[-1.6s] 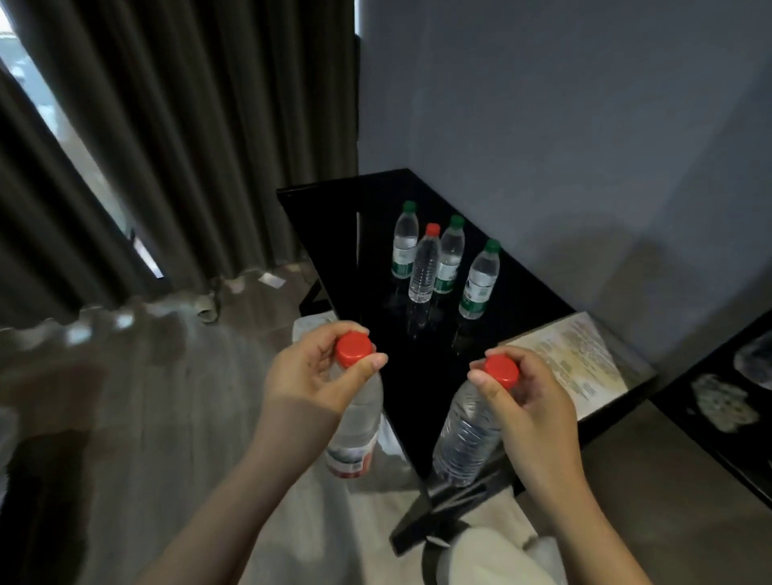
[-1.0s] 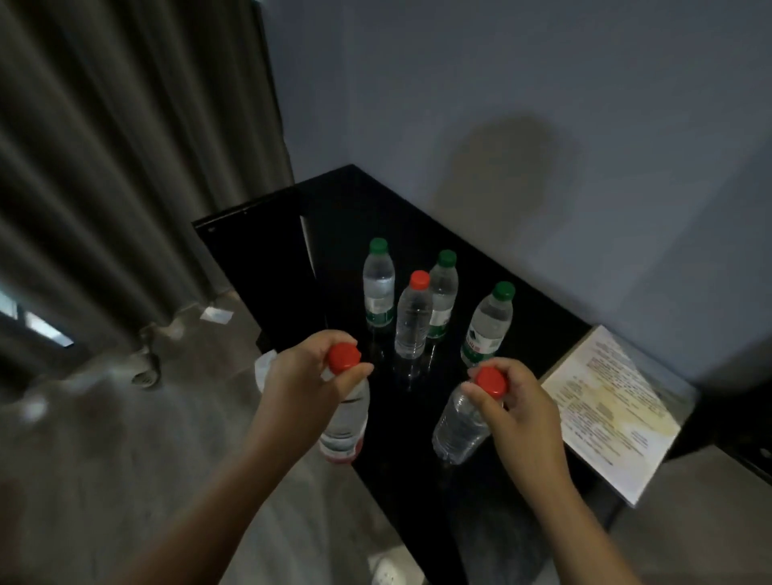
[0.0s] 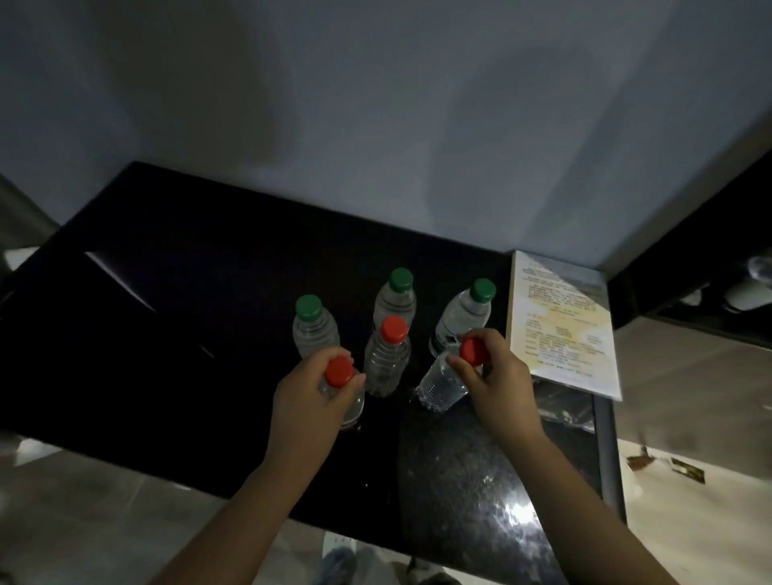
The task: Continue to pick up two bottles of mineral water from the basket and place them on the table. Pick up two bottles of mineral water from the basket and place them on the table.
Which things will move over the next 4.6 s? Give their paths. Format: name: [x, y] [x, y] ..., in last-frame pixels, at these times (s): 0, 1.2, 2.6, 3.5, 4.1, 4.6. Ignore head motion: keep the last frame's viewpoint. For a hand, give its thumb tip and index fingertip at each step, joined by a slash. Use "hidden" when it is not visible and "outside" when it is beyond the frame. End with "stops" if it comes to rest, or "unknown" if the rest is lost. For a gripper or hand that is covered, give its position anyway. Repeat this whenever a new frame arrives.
red-capped unlabeled water bottle: [448, 378] outside hidden hidden hidden hidden
left hand: [364, 377]/[357, 357] outside outside outside outside outside
right hand: [449, 358]/[461, 338] outside outside outside outside outside

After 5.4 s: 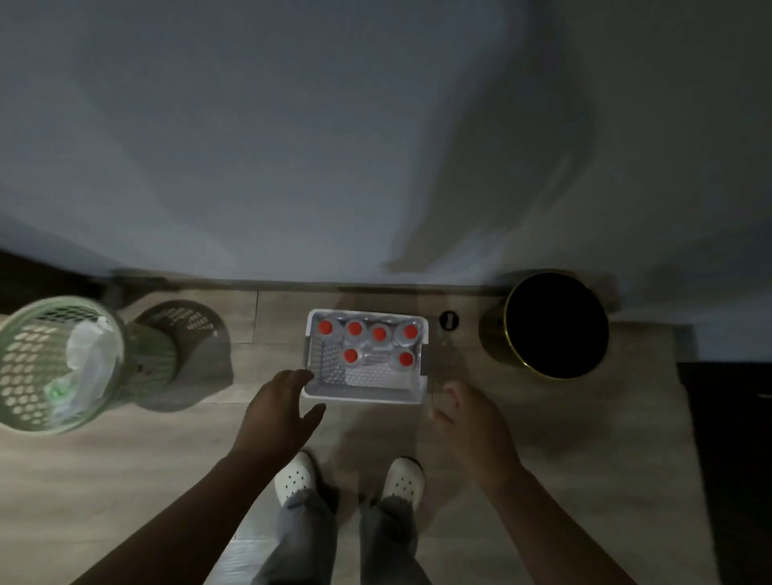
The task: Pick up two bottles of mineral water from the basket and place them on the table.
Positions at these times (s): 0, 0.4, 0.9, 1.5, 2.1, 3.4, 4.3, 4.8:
red-capped unlabeled water bottle: [351, 358] [351, 358] [353, 357] [334, 362] hidden hidden hidden hidden
red-capped water bottle with red label: [403, 359] [403, 359] [402, 360] [394, 367] [491, 224] hidden hidden hidden
left hand: [324, 410]/[314, 375] [353, 382]/[345, 359] [362, 361]/[352, 342] [351, 372]/[341, 346] unknown
right hand: [432, 406]/[438, 390] [401, 379]/[410, 365] [392, 363]/[403, 348] [381, 376]/[396, 353] unknown

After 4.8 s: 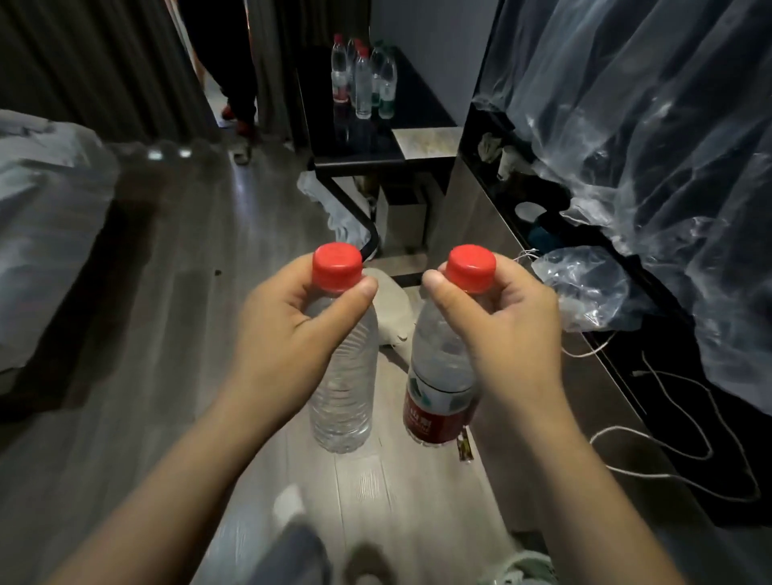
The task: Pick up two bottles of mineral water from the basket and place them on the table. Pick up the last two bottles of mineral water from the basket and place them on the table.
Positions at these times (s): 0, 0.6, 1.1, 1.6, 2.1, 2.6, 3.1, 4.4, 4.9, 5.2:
red-capped unlabeled water bottle: [341, 359] [281, 145] [318, 80] [340, 55] [354, 57] [362, 70] [362, 70] hidden hidden hidden
red-capped water bottle with red label: [448, 353] [318, 121] [345, 60] [351, 28] [365, 33] [371, 39] [364, 38] [330, 48] hidden hidden
left hand: [372, 282]/[373, 280] [305, 117]/[304, 113] [332, 62]/[331, 67] [355, 42]/[357, 50] [367, 51]/[369, 53] [371, 67]/[373, 68] [370, 70]/[373, 68] [322, 117]/[333, 122] [364, 212]/[376, 221] [398, 290]/[410, 304]
right hand: [422, 275]/[435, 270] [331, 125]/[334, 122] [349, 73]/[353, 77] [369, 60]/[374, 65] [377, 67]/[383, 69] [382, 73]/[390, 79] [378, 75]/[391, 80] [295, 156]/[308, 165] [290, 259]/[296, 277] [313, 338]/[318, 363]

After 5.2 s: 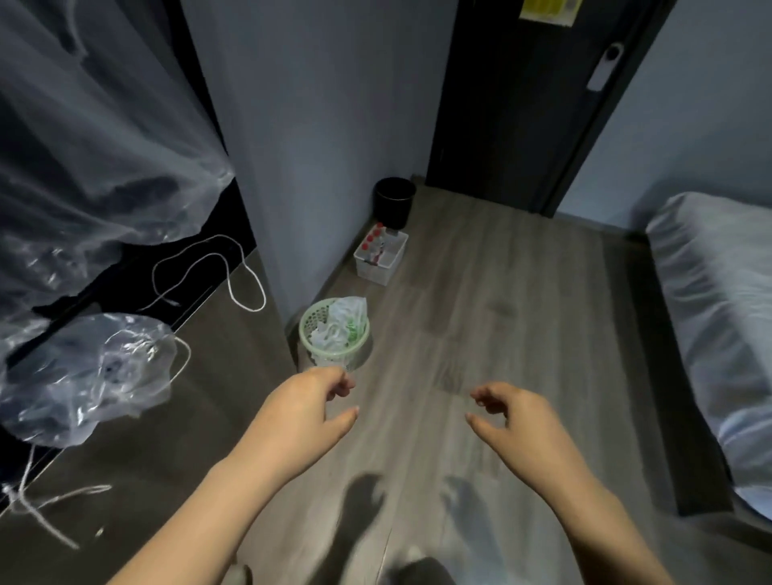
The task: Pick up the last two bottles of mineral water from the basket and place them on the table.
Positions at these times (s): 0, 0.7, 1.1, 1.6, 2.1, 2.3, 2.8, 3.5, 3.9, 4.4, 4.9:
red-capped water bottle with red label: hidden [376, 242] [376, 242] [376, 242] [376, 242] [376, 242] [376, 242] [376, 242] [377, 241] [383, 237] [390, 189]
red-capped water bottle with red label: hidden [380, 234] [380, 234] [380, 234] [380, 234] [380, 234] [380, 234] [380, 234] [380, 234] [386, 220] [402, 163]
left hand: [359, 408]/[356, 387] [455, 194]/[451, 188] [460, 149]/[458, 145] [456, 115]/[449, 120] [420, 117]/[415, 117] [405, 122]/[400, 122] [396, 153]/[388, 155] [383, 219]/[374, 220] [381, 228]/[372, 228] [388, 223]/[379, 223] [397, 170]/[389, 170]
right hand: [467, 416]/[469, 395] [523, 192]/[521, 188] [510, 141]/[508, 138] [491, 109]/[487, 110] [450, 111]/[446, 113] [432, 115]/[426, 117] [409, 144]/[401, 146] [385, 216]/[377, 214] [383, 228]/[377, 225] [389, 213]/[386, 210] [406, 153]/[403, 147]

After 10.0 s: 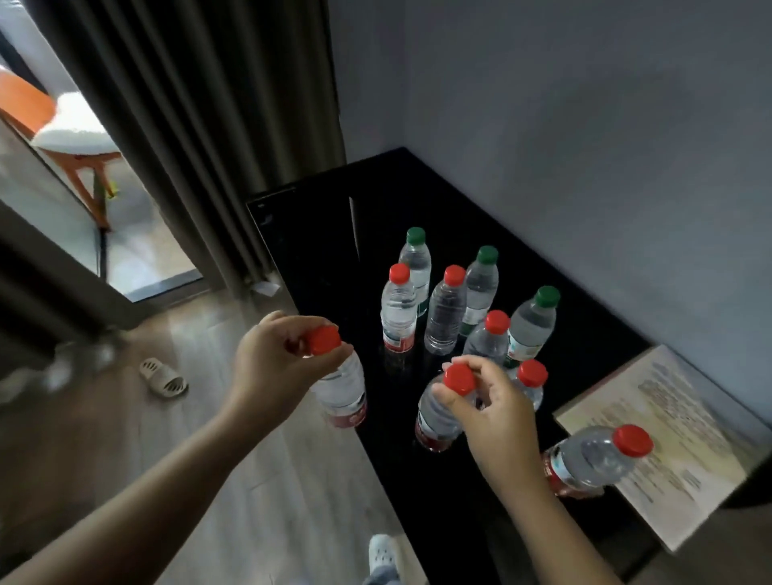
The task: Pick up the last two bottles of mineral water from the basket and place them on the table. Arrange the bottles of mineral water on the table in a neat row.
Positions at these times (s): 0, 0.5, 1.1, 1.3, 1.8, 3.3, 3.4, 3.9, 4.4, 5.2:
red-capped water bottle with red label: [338, 380] [329, 273] [345, 236] [342, 238] [321, 218] hidden hidden hidden hidden hidden
red-capped water bottle with red label: [443, 409] [406, 319] [386, 292] [387, 298] [378, 309] hidden hidden hidden hidden hidden
left hand: [351, 349]/[340, 331] [347, 256]/[342, 243] [364, 227]/[362, 223] [362, 231]/[359, 227] [371, 260]/[380, 246] unknown
right hand: [432, 387]/[444, 369] [412, 320]/[421, 309] [404, 309]/[418, 299] [402, 317]/[435, 304] [412, 369]/[435, 356] unknown

